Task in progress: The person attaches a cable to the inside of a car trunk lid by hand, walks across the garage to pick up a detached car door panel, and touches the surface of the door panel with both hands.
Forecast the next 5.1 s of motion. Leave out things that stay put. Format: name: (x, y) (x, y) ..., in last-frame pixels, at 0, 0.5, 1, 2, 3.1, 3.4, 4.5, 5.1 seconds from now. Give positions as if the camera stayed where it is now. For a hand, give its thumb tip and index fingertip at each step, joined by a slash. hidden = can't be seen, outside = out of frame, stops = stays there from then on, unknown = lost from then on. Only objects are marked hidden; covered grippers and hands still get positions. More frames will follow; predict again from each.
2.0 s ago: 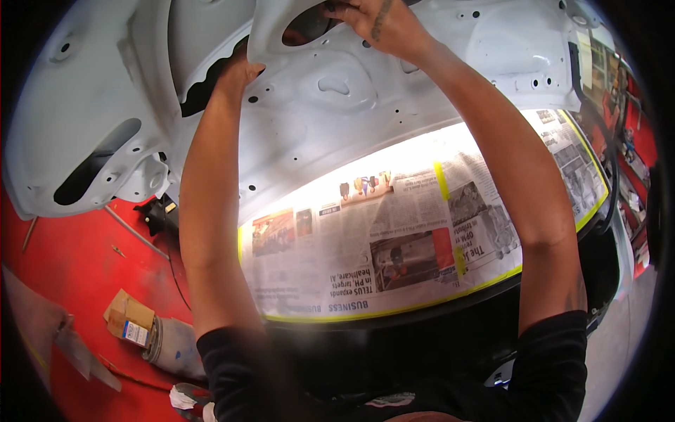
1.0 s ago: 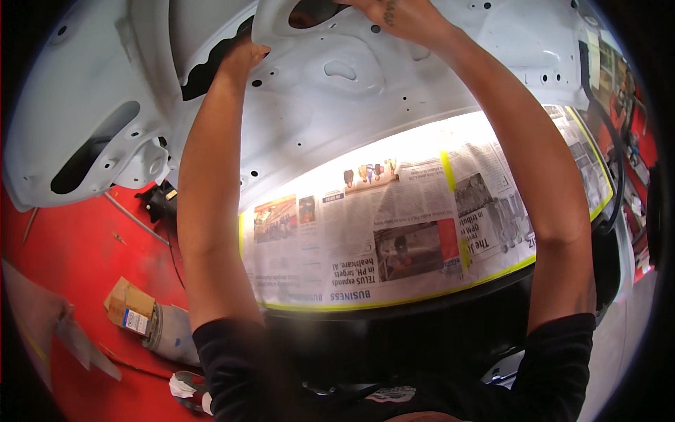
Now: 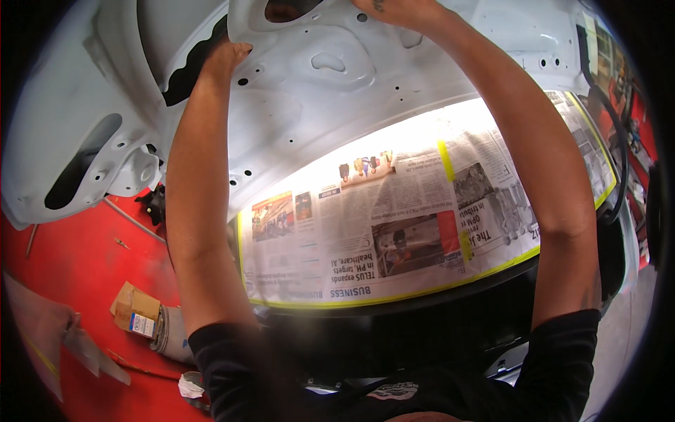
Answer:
left hand: (254, 36)/(255, 27) (255, 35)/(256, 27) (269, 29)/(270, 21) (276, 27)/(280, 20) (278, 24)/(285, 15) (275, 26)/(281, 16) (271, 29)/(274, 14) (277, 28)/(280, 10)

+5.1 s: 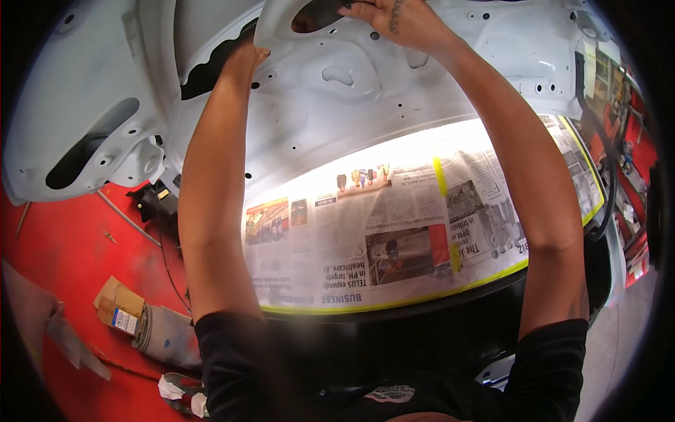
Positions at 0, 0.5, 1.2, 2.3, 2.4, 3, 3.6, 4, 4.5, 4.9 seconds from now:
left hand: (291, 35)/(295, 18) (292, 35)/(298, 16) (302, 36)/(309, 13) (279, 40)/(286, 19) (288, 38)/(295, 19) (302, 36)/(304, 28) (274, 49)/(276, 41) (279, 49)/(286, 34) (266, 53)/(270, 42) (264, 58)/(267, 58)
right hand: (345, 11)/(347, 3) (346, 11)/(346, 0) (348, 8)/(352, 4) (342, 20)/(340, 13) (342, 22)/(341, 16) (349, 19)/(344, 13) (325, 24)/(316, 19) (331, 26)/(328, 21) (321, 24)/(315, 19) (336, 29)/(326, 21)

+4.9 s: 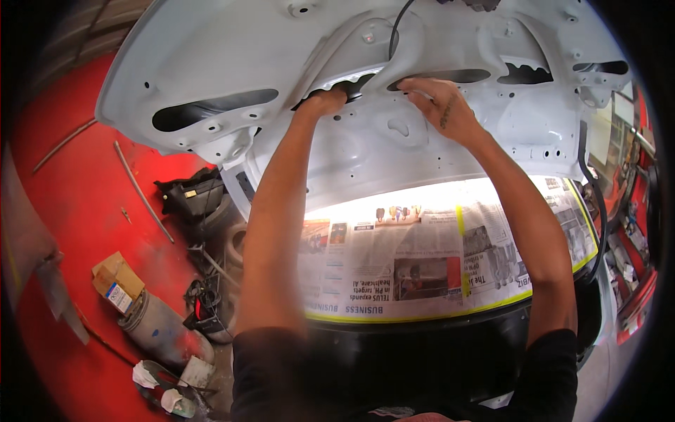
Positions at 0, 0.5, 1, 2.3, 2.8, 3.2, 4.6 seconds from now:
thin black cable: (393, 42) (390, 43) (390, 42) (408, 34) (412, 30) (407, 34) (367, 62)
left hand: (340, 97)/(341, 97) (336, 94)/(332, 95) (339, 96)/(339, 94) (367, 89)/(368, 91) (370, 87)/(370, 85) (362, 89)/(366, 89) (344, 98)/(339, 89)
right hand: (413, 94)/(406, 86) (404, 64)/(395, 45) (394, 63)/(386, 51) (393, 42)/(398, 61) (390, 44)/(404, 59) (389, 43)/(395, 67) (358, 62)/(351, 70)

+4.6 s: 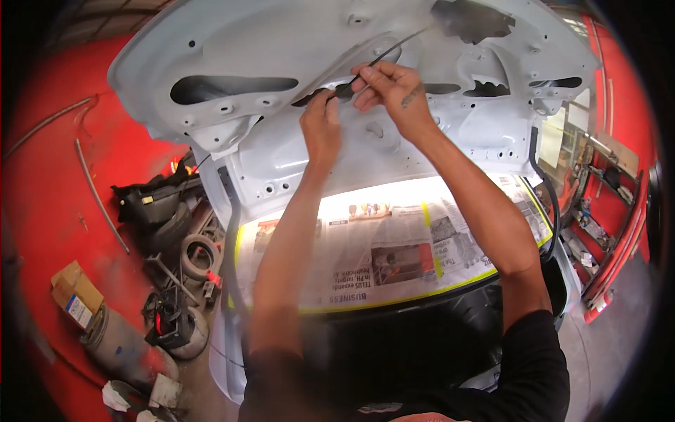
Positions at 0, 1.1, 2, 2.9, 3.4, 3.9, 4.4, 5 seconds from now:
thin black cable: (365, 70) (337, 65) (358, 70) (366, 72) (373, 62) (372, 59) (371, 59) (364, 63)
left hand: (337, 99)/(331, 92) (332, 75)/(331, 72) (334, 84)/(336, 84) (347, 114)/(338, 95) (330, 147)/(327, 120) (260, 231)/(255, 215) (244, 295)/(231, 275) (249, 298)/(220, 284)
right hand: (366, 69)/(355, 74) (351, 78)/(341, 73) (352, 76)/(345, 89) (374, 63)/(360, 72) (368, 64)/(356, 77) (366, 65)/(354, 76) (368, 67)/(355, 68) (362, 73)/(348, 74)

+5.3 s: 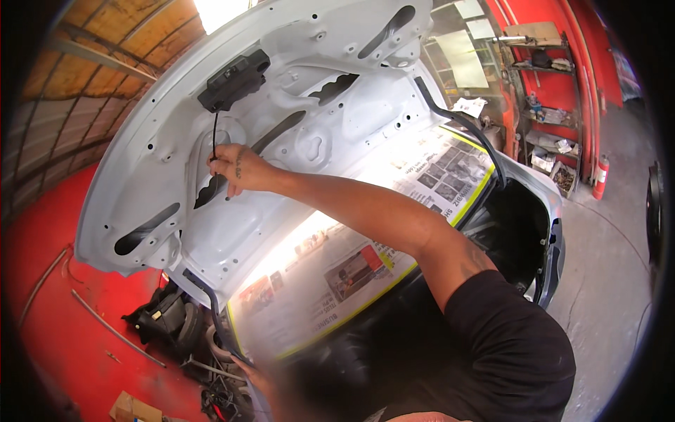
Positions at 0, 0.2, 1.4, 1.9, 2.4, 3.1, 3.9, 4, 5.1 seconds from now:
thin black cable: (214, 154) (214, 155) (223, 151) (226, 146) (222, 154) (220, 148) (220, 150) (221, 150) (226, 137)
right hand: (214, 164)/(212, 169) (214, 166)/(211, 169) (220, 156)/(221, 155) (222, 154)/(223, 153) (220, 159)/(220, 161) (221, 155)/(218, 152) (217, 154)/(218, 153) (217, 153)/(219, 153) (224, 146)/(221, 148)

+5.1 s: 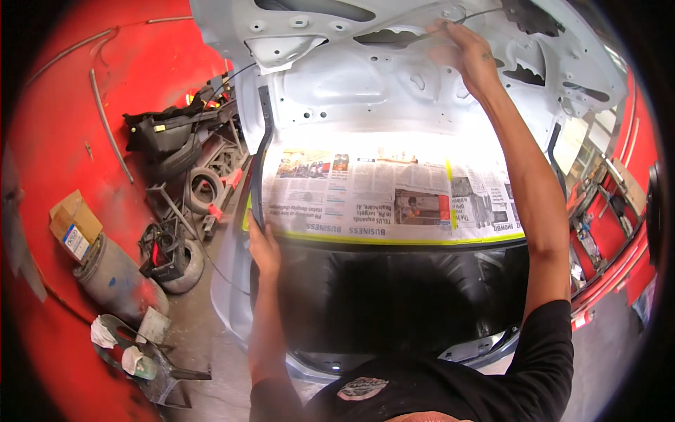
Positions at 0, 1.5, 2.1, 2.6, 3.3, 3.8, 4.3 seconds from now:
thin black cable: (456, 22) (452, 24) (442, 26) stops

